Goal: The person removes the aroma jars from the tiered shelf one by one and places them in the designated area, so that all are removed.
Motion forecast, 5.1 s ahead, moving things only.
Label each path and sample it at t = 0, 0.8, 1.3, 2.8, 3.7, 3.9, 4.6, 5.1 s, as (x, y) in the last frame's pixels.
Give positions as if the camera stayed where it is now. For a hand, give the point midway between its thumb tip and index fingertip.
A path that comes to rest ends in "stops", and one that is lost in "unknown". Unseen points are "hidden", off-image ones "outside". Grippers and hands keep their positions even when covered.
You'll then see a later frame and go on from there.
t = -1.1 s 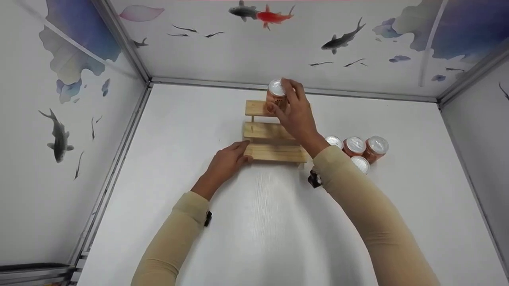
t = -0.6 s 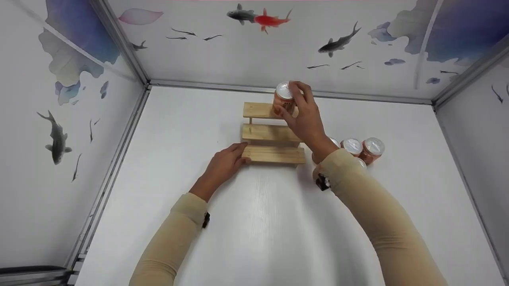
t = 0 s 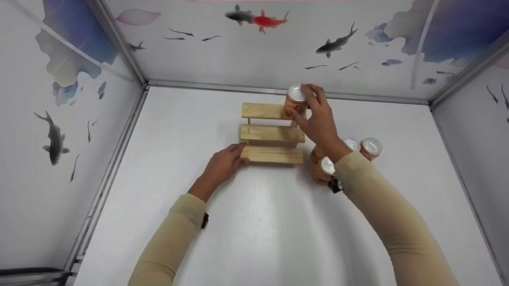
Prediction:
orange aroma jar with silver lid: (296, 101) (321, 110) (334, 118) (372, 140) (383, 152) (384, 154) (384, 158) (378, 164)
right hand: (297, 100) (322, 109) (336, 115) (374, 137) (385, 149) (385, 151) (386, 156) (379, 162)

